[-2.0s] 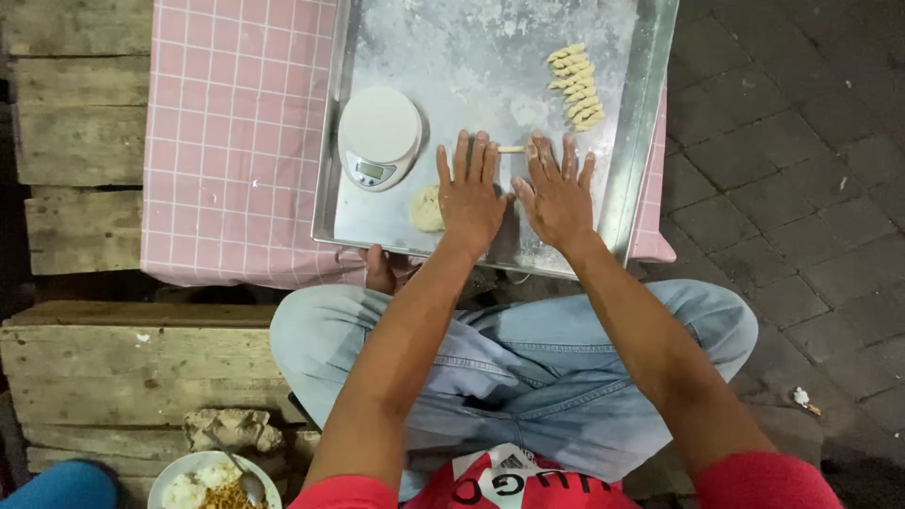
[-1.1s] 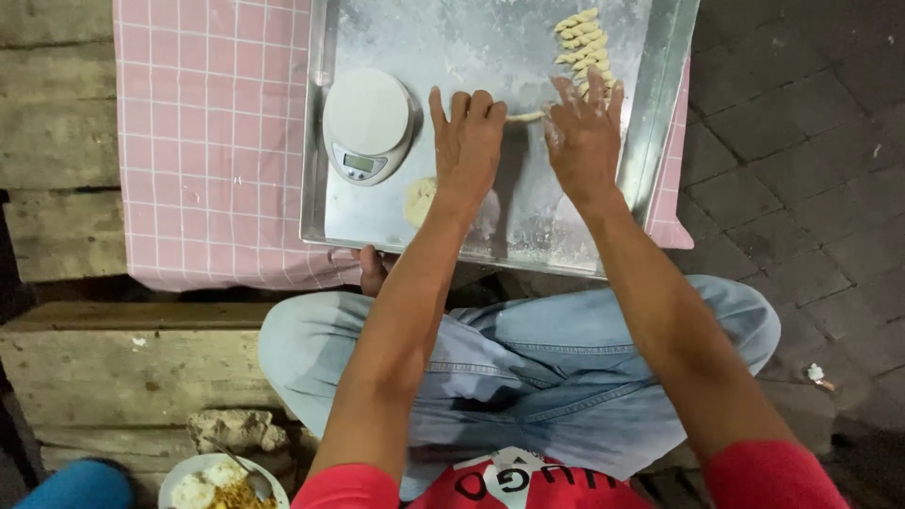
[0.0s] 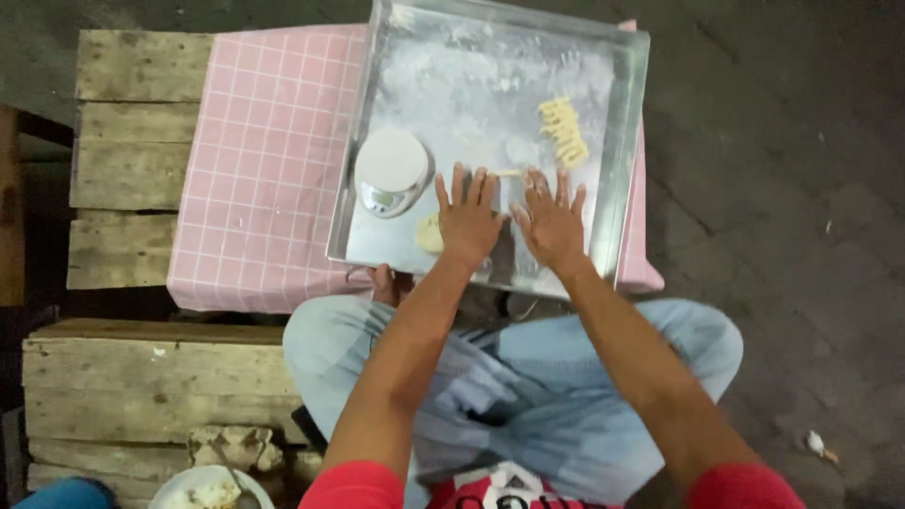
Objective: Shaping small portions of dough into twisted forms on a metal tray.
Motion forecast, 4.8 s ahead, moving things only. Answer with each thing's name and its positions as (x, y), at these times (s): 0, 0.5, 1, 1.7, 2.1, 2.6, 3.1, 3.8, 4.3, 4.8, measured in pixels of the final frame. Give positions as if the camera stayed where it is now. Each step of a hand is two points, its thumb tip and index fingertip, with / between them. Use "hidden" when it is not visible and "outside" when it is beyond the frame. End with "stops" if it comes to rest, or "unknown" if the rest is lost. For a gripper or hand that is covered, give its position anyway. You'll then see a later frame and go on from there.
left hand: (503, 217)/(490, 177) (508, 195)/(505, 154) (503, 212)/(496, 172) (478, 193)/(487, 191) (494, 172)/(507, 134) (497, 211)/(484, 169) (489, 186)/(495, 175) (512, 188)/(511, 179) (514, 167)/(516, 155) (518, 158)/(521, 137)
right hand: (513, 210)/(526, 180) (516, 189)/(521, 160) (507, 203)/(516, 171) (534, 186)/(535, 178) (517, 172)/(520, 140) (506, 213)/(516, 179) (539, 220)/(543, 212) (532, 174)/(529, 171) (524, 168)/(522, 165) (522, 171)/(516, 163)

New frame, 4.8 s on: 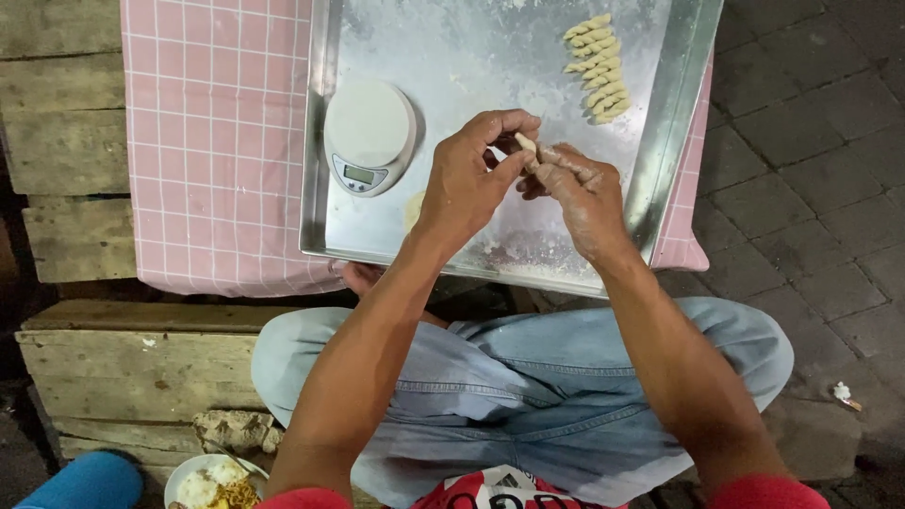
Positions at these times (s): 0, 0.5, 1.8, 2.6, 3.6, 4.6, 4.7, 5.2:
small dough strip: (527, 147) (537, 144) (542, 142) (541, 132) (542, 136) (537, 140) stops
left hand: (528, 154)/(533, 124) (524, 142)/(518, 136) (533, 149)/(534, 136) (540, 139)/(522, 108) (531, 136)/(527, 118) (519, 136)/(516, 116) (519, 134)/(517, 117) (517, 135)/(509, 115)
right hand: (535, 164)/(527, 150) (530, 165)/(527, 151) (548, 163)/(553, 136) (541, 156)/(554, 129) (546, 159)/(552, 126) (546, 155)/(557, 130) (549, 154)/(558, 131) (532, 159)/(548, 129)

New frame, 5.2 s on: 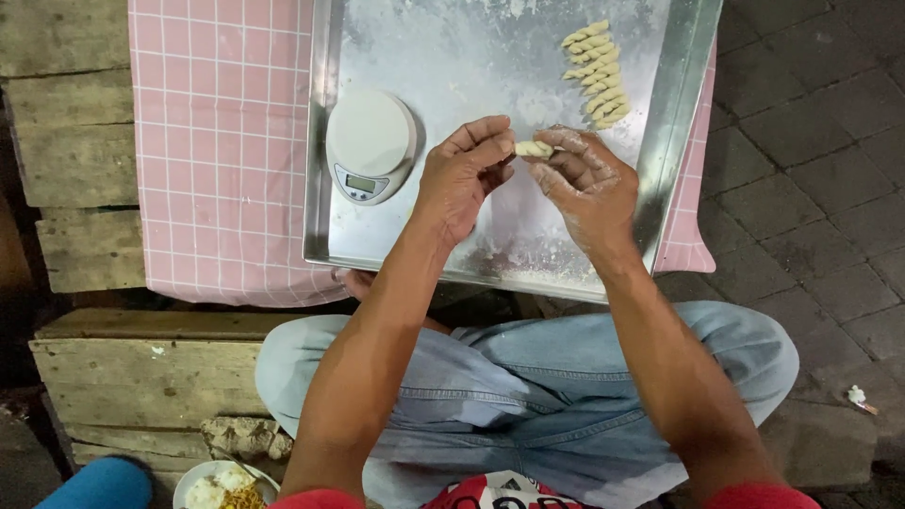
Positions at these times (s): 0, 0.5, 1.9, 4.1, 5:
small dough strip: (532, 148) (529, 146) outside stops
large dough lump: (418, 221) (418, 221) (418, 221) hidden (456, 240)
left hand: (514, 144)/(507, 124) (496, 129)/(493, 119) (479, 107)/(486, 102) (471, 121)/(469, 107) (464, 253)/(447, 231)
right hand: (530, 167)/(545, 137) (535, 156)/(551, 136) (588, 3)/outside unknown

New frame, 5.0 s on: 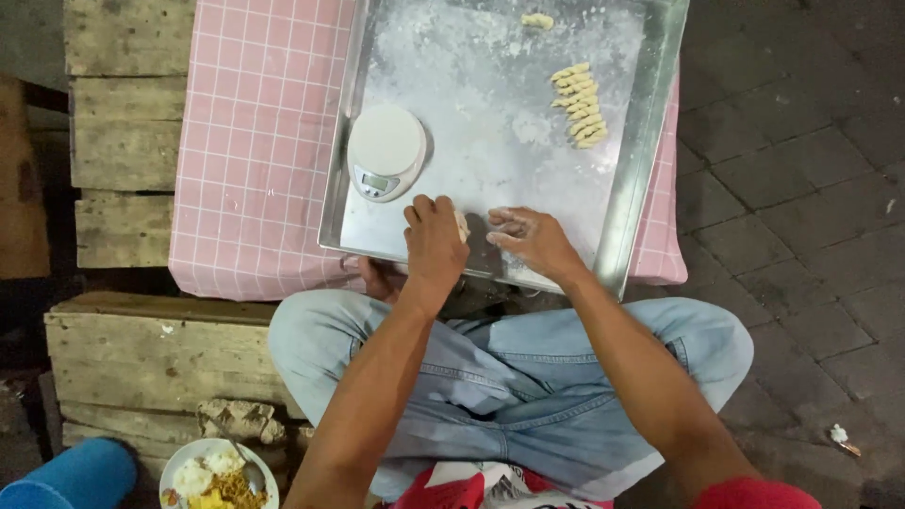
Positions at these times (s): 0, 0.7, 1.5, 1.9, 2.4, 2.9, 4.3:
large dough lump: (455, 226) (481, 228) (440, 209) (453, 223) (474, 230) (461, 216) (446, 216)
small dough piece: hidden hidden (514, 209) (495, 221) (491, 226) (503, 198) (377, 136)
left hand: (462, 240)/(448, 218) (485, 249)/(487, 203) (444, 230)/(437, 201) (454, 237)/(456, 208) (473, 241)/(480, 214) (458, 232)/(451, 210) (368, 139)/(369, 134)
right hand: (494, 238)/(494, 211) (494, 228)/(497, 213) (520, 209)/(518, 199) (496, 215)/(499, 207) (489, 222)/(489, 219) (519, 201)/(513, 193) (535, 186)/(525, 185)

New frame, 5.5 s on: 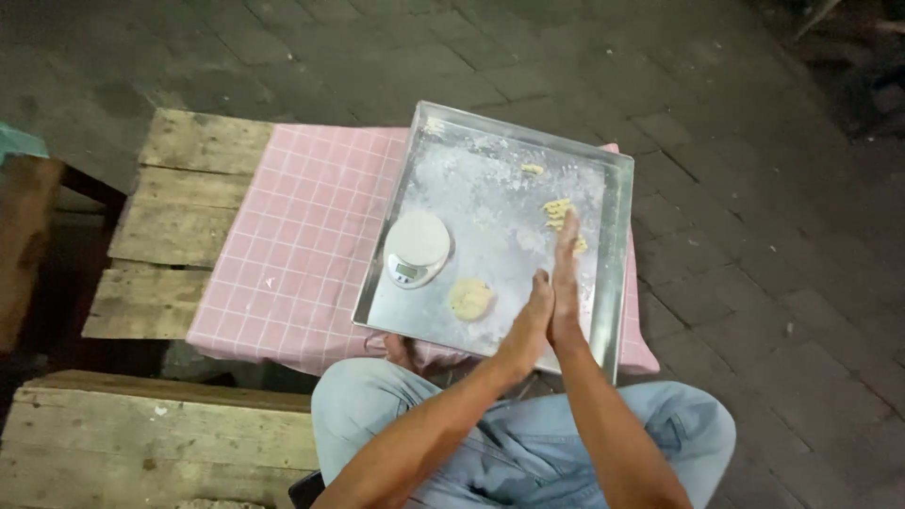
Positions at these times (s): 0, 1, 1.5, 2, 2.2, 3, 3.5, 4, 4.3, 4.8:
left hand: (541, 278)/(543, 271) (552, 284)/(551, 262) (521, 252)/(498, 216) (449, 226)/(450, 208) (456, 237)/(456, 217) (495, 239)/(485, 212) (444, 216)/(452, 204) (431, 210)/(436, 197) (424, 209)/(424, 196) (440, 211)/(454, 203)
right hand: (559, 248)/(551, 232) (551, 287)/(570, 253) (535, 311)/(525, 289) (502, 294)/(502, 265) (502, 231)/(504, 222) (459, 206)/(467, 186) (521, 221)/(532, 214) (493, 282)/(498, 266) (479, 296)/(471, 288) (507, 299)/(507, 284)

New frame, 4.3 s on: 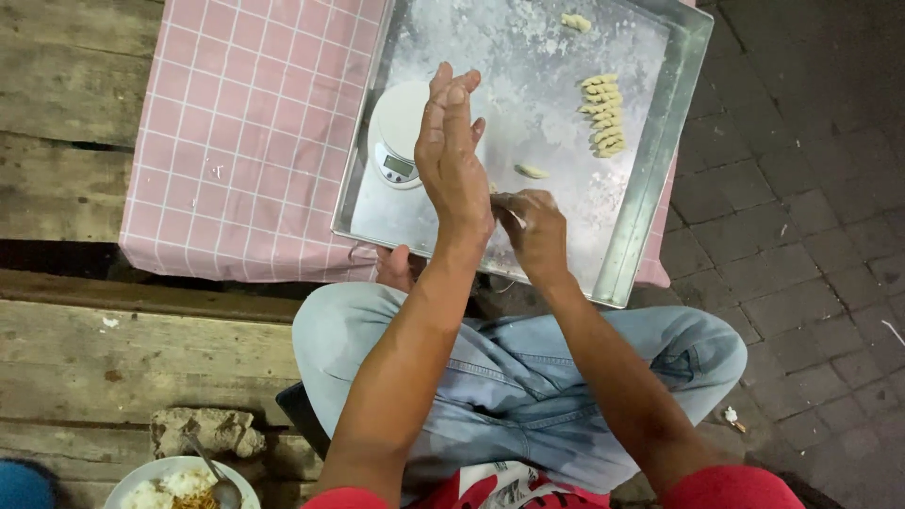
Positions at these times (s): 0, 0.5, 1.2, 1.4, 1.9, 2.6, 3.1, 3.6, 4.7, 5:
small dough piece: (530, 171) (530, 171) hidden hidden hidden hidden (532, 113) (541, 116) (544, 135) (541, 137)
left hand: (456, 92)/(449, 63) (478, 94)/(494, 79) (490, 90)/(515, 90) (490, 91)/(502, 80) (489, 92)/(497, 82) (490, 99)/(511, 92) (525, 180)/(511, 152) (490, 206)/(480, 187) (516, 180)/(523, 129) (499, 142)/(518, 128)
right hand: (503, 206)/(496, 197) (535, 208)/(537, 190) (504, 80)/(530, 45) (504, 157)/(522, 118) (494, 57)/(520, 18) (495, 83)/(518, 43) (535, 119)/(544, 96) (540, 130)/(552, 104) (538, 172)/(556, 137) (544, 151)/(550, 138)

